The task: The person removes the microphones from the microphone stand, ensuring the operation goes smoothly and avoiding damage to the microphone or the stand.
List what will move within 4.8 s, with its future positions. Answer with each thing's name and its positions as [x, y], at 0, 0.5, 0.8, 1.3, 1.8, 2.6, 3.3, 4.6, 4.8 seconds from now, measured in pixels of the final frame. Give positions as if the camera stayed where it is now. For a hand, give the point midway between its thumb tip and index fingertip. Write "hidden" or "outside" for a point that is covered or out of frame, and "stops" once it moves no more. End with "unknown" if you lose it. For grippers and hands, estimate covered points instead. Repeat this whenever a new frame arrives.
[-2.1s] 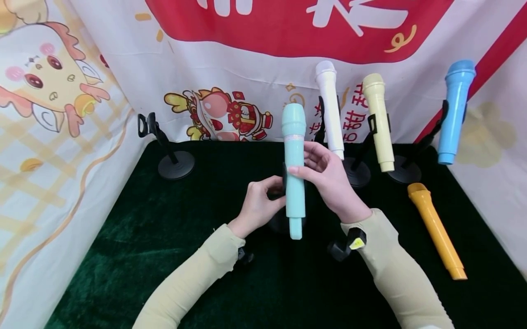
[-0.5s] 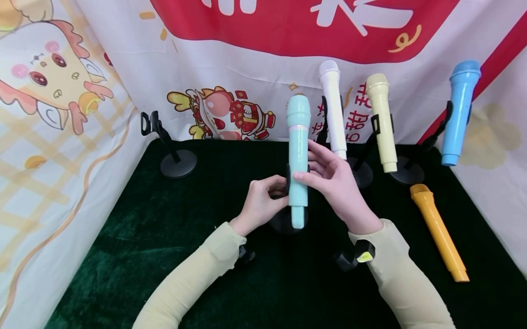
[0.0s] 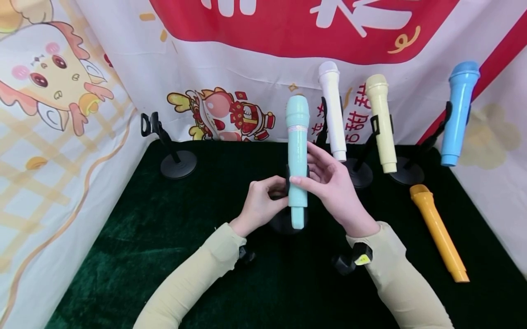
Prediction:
mint green microphone: [297, 160] [297, 159] [296, 155] [297, 148] [296, 140] [295, 131] [298, 117] [330, 90] [334, 96]
right hand: [294, 158] [294, 156] [293, 153] [294, 146] [293, 138] [293, 130] [295, 120] [321, 101] [325, 105]

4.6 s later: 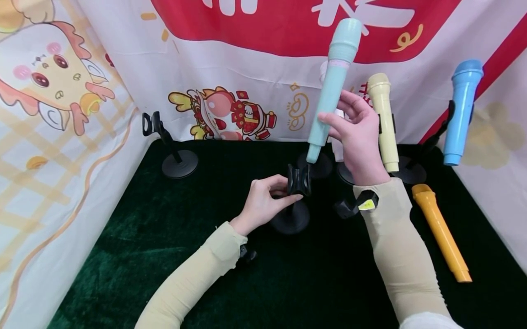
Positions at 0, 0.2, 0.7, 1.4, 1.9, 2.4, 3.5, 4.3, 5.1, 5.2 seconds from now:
mint green microphone: [332, 90] [336, 95] [347, 107] [367, 120] [383, 128] [407, 133] [427, 155] [419, 184] [411, 215] [412, 217]
right hand: [323, 101] [327, 104] [339, 115] [359, 129] [377, 136] [401, 140] [422, 164] [415, 188] [408, 213] [408, 214]

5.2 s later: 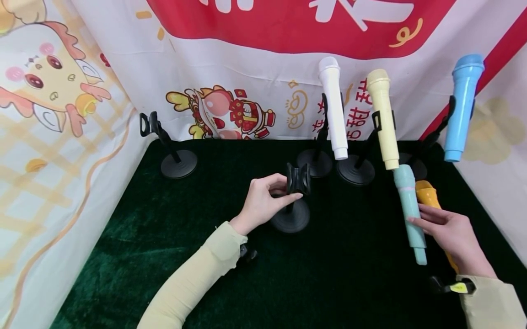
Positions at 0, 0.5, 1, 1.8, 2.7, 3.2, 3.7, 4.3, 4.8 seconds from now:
mint green microphone: [412, 213] [413, 220] [417, 227] stops
right hand: [408, 211] [410, 215] [414, 222] [421, 214] [353, 186] [312, 176] [292, 171] [289, 174] [289, 176]

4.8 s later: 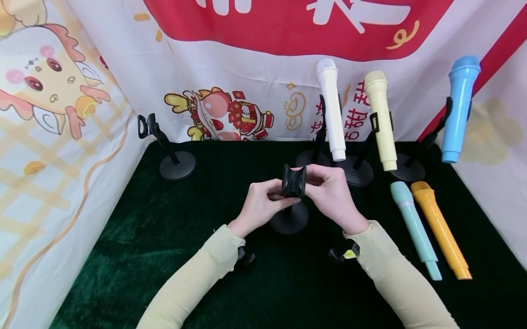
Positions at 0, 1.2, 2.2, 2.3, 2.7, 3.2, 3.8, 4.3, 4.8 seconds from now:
black microphone stand: [291, 201] [291, 202] [243, 173] [234, 170] [216, 157] [207, 150] stops
left hand: [292, 192] [292, 193] [243, 161] [234, 156] [215, 143] [205, 136] [204, 137] [201, 140] [208, 151]
right hand: [287, 178] [287, 180] [319, 171] [322, 166] [326, 149] [322, 142] [320, 140] [319, 141] [323, 145]

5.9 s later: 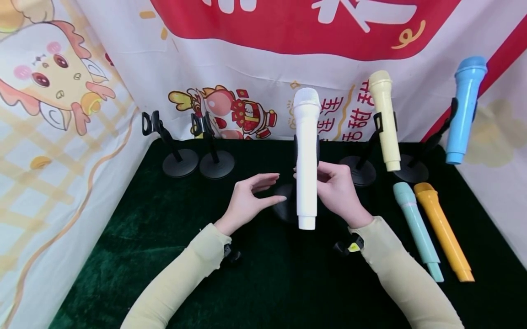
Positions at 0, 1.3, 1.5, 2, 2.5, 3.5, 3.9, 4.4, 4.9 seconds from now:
white microphone: [306, 159] [294, 169] [294, 169] [295, 169] [294, 167] [293, 153] [294, 142] stops
black microphone stand: [296, 186] [286, 197] stops
right hand: [295, 172] [303, 162] [310, 155] [293, 157] [289, 149] [289, 135] [289, 126] [290, 128] [290, 145]

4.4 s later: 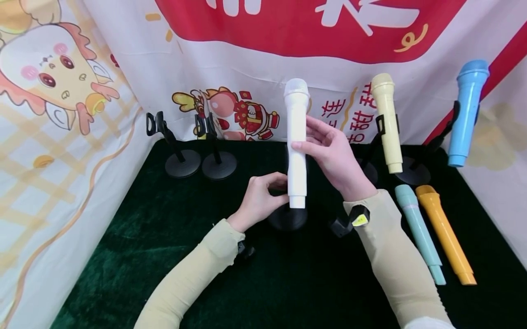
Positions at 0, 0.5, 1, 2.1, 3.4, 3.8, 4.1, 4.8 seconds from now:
white microphone: [296, 143] [296, 143] [296, 143] [296, 134] [296, 123] [296, 123] [296, 121] [301, 96]
right hand: [293, 130] [293, 146] [292, 146] [292, 135] [294, 138] [293, 139] [293, 137] [296, 115]

